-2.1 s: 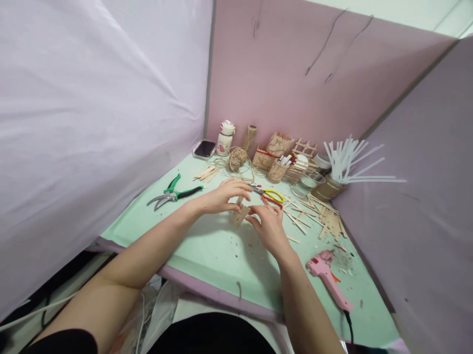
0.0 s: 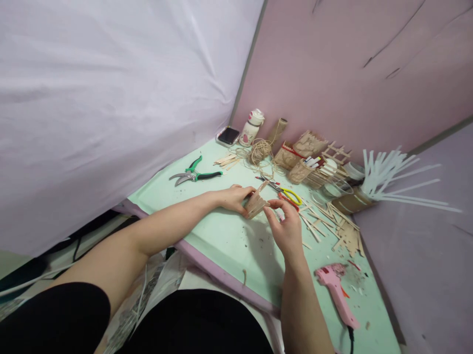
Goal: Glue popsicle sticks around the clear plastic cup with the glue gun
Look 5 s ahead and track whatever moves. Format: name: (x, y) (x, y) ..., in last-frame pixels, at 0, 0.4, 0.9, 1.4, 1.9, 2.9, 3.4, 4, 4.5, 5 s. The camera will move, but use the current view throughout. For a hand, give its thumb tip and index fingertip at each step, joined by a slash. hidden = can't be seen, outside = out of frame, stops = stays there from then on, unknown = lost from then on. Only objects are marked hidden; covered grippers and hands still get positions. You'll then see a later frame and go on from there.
left hand: (249, 217)/(257, 197) (250, 216)/(261, 194) (260, 214)/(261, 191) (263, 214)/(263, 192) (261, 213)/(264, 189) (252, 215)/(264, 190) (265, 204)/(270, 181) (259, 197)/(261, 201) (244, 169)/(242, 173) (242, 177)/(239, 179)
right hand: (266, 206)/(268, 204) (269, 219)/(265, 216) (271, 218)/(266, 211) (272, 217)/(268, 212) (273, 217)/(271, 211) (277, 203)/(272, 200) (344, 269)/(338, 261) (343, 285)/(340, 278) (350, 286)/(345, 277) (326, 291)/(338, 296)

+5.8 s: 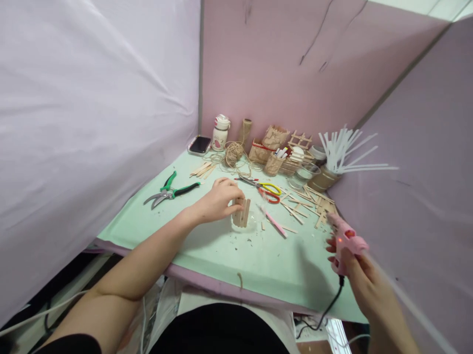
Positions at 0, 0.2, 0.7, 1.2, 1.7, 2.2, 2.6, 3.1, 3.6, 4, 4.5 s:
pink hot glue gun: (346, 241) (325, 239) (282, 249) (277, 248) (275, 246) (272, 247) (269, 247) (266, 248) (267, 247) (274, 246) (274, 246)
left hand: (243, 207)/(242, 206) (245, 210)/(249, 206) (252, 211)/(256, 211) stops
right hand: (338, 246)/(329, 244) (323, 243)/(304, 238) (282, 261)/(271, 253) (276, 257)/(268, 253) (273, 255)/(266, 252) (269, 257)/(264, 252) (266, 259)/(261, 250) (262, 259)/(260, 251) (263, 258)/(261, 251) (270, 257)/(264, 252) (269, 258)/(264, 250)

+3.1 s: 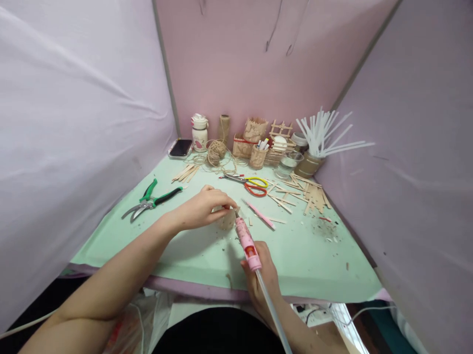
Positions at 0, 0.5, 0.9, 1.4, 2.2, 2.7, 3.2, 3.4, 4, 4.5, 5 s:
pink hot glue gun: (248, 246) (249, 245) (256, 243) (256, 243) (256, 243) (256, 242) (293, 240) (305, 240) (311, 247) stops

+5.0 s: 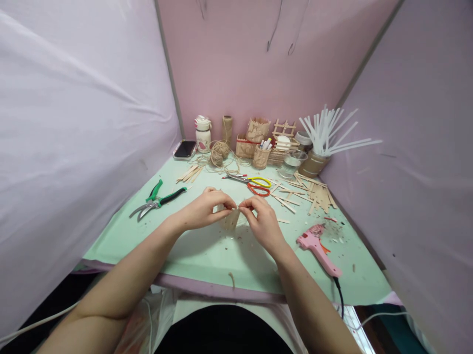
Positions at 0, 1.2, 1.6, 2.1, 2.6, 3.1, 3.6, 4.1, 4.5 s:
clear plastic cup with popsicle sticks: (233, 218) (233, 219) (232, 219) (232, 218) (229, 210) (230, 201) stops
left hand: (232, 211)/(234, 212) (232, 211)/(235, 212) (231, 210)/(233, 210) (228, 221)/(234, 211) (225, 205)/(220, 206) (224, 200)/(221, 203) (228, 205)/(230, 205) (227, 206)/(231, 206) (228, 208)/(232, 209)
right hand: (241, 207)/(240, 211) (241, 207)/(240, 212) (244, 205)/(241, 204) (259, 202)/(257, 202) (255, 220)/(256, 226) (253, 205)/(249, 208) (236, 204)/(234, 206) stops

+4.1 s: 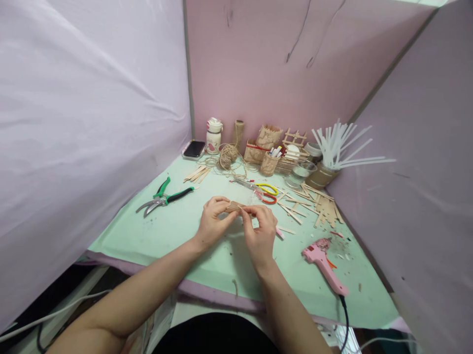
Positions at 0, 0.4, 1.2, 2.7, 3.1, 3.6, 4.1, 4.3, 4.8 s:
clear plastic cup with popsicle sticks: (236, 206) (237, 207) (238, 211) (233, 218) (232, 220) (232, 220) (233, 218) stops
left hand: (237, 211)/(241, 211) (238, 212)/(242, 214) (242, 218)/(244, 219) (232, 218)/(234, 221) (231, 216)/(232, 219) (232, 215)/(232, 220) (229, 219)/(236, 210) (228, 223)/(234, 189) (231, 230)/(232, 196)
right hand: (245, 211)/(243, 212) (246, 210)/(243, 212) (246, 211)/(242, 214) (242, 213)/(239, 212) (241, 211)/(239, 213) (241, 211)/(239, 214) (241, 214)/(237, 206) (240, 219)/(239, 203) (237, 218)/(238, 220)

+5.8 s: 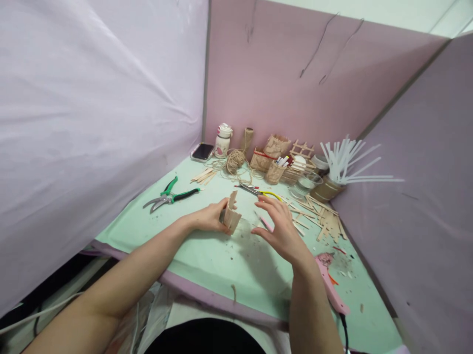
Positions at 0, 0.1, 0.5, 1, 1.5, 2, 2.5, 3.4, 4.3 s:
clear plastic cup with popsicle sticks: (235, 219) (236, 222) (242, 206) (261, 200) (295, 185) (267, 198) (249, 208) stops
left hand: (230, 235)/(237, 206) (229, 237)/(238, 206) (230, 220)/(232, 190) (242, 219)/(244, 214) (209, 209)/(210, 214) (224, 219)/(228, 210) outside (226, 216)/(228, 221) (225, 214)/(226, 219)
right hand: (252, 227)/(252, 207) (253, 229)/(251, 215) (256, 215)/(256, 218) (266, 210)/(266, 212) (296, 198)/(297, 201) (273, 208)/(273, 212) (260, 214)/(260, 215) (246, 216)/(246, 217) (245, 214)/(244, 216)

